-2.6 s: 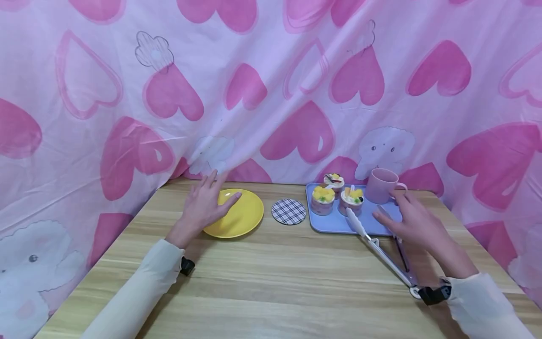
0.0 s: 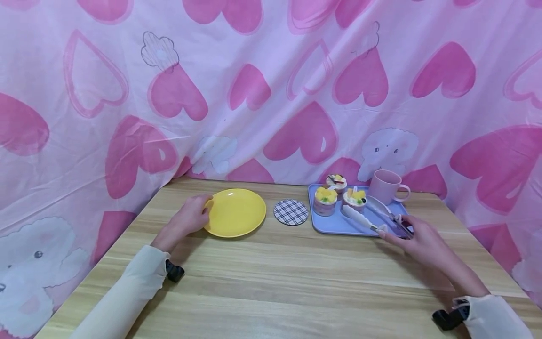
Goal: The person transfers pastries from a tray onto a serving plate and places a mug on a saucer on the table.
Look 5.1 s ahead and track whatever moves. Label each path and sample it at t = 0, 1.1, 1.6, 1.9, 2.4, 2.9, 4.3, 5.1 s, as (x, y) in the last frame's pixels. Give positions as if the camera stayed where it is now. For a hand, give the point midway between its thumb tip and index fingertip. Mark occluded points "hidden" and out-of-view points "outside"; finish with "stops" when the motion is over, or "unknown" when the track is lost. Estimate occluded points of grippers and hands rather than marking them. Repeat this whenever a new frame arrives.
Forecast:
white-tipped metal tongs: (383, 224) (376, 221) (375, 222) (375, 221) (375, 221) (375, 217) (373, 207) (359, 201)
cream pastry with mixed fruit: (355, 200) (355, 200) (355, 201) (354, 200) (355, 199) (356, 195) (355, 186) (339, 178)
right hand: (394, 225) (386, 227) (386, 227) (386, 227) (385, 226) (386, 223) (387, 214) (371, 208)

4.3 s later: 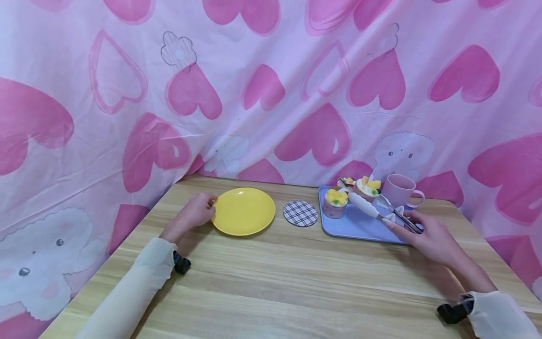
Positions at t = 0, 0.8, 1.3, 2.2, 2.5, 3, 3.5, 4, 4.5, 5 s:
white-tipped metal tongs: (385, 212) (371, 205) (359, 202) (339, 206) (332, 209) (321, 213) (311, 216) (302, 218) (297, 218) (292, 217)
cream pastry with mixed fruit: (367, 189) (351, 181) (341, 179) (323, 185) (317, 190) (305, 194) (294, 198) (284, 202) (279, 204) (274, 202)
right hand: (399, 220) (383, 212) (371, 210) (351, 210) (345, 214) (332, 217) (321, 219) (311, 221) (305, 222) (300, 220)

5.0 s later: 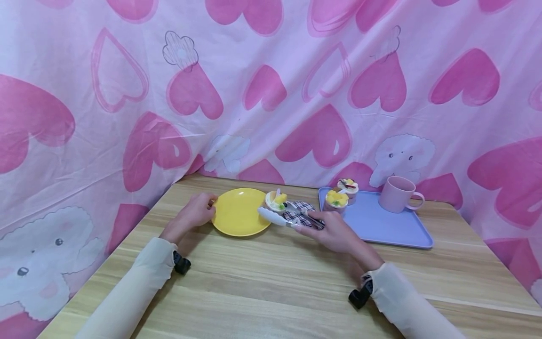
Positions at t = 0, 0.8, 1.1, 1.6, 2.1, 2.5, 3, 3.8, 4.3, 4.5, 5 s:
white-tipped metal tongs: (293, 218) (285, 214) (278, 214) (275, 213) (274, 208) (275, 207) (277, 209) (301, 219) (314, 223) (316, 221) (327, 212)
cream pastry with mixed fruit: (275, 202) (268, 199) (262, 201) (259, 201) stops
right hand: (301, 221) (293, 218) (286, 219) (282, 217) (281, 217) (284, 214) (288, 215) (310, 226) (325, 231) (328, 232) (341, 223)

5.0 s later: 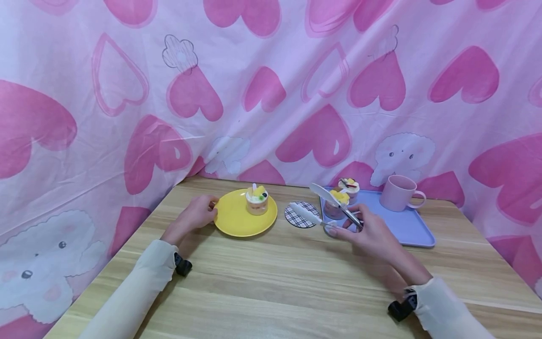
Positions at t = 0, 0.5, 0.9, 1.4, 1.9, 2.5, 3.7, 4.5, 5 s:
white-tipped metal tongs: (328, 212) (341, 209) (353, 207) (355, 209) (354, 213) stops
right hand: (342, 223) (353, 219) (366, 216) (369, 218) (367, 221) stops

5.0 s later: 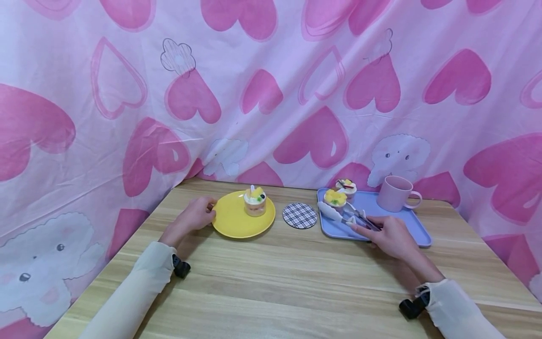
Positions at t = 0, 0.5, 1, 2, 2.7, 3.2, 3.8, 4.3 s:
white-tipped metal tongs: (350, 218) (349, 216) (346, 215) (335, 219) (328, 218) (324, 218) (314, 222) (307, 223)
pastry with yellow fruit topping: (335, 202) (333, 200) (329, 199) (316, 202) (308, 202) (305, 201) (295, 206) (287, 207)
right hand: (362, 224) (361, 222) (357, 222) (344, 225) (337, 226) (333, 225) (323, 227) (315, 228)

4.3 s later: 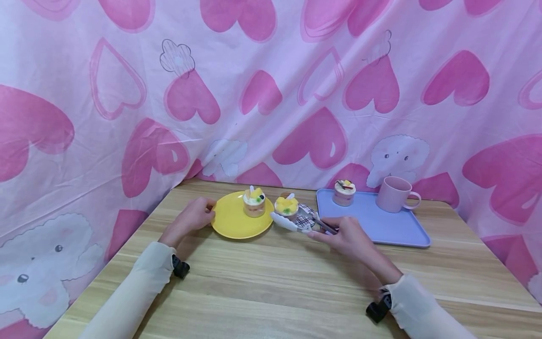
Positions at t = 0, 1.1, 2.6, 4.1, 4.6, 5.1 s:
white-tipped metal tongs: (306, 224) (287, 227) (262, 228) (253, 226) (258, 228) (265, 231)
pastry with yellow fruit topping: (286, 208) (269, 212) (243, 216) (235, 214) stops
right hand: (314, 229) (297, 231) (268, 237) (261, 241) (264, 239) (272, 245)

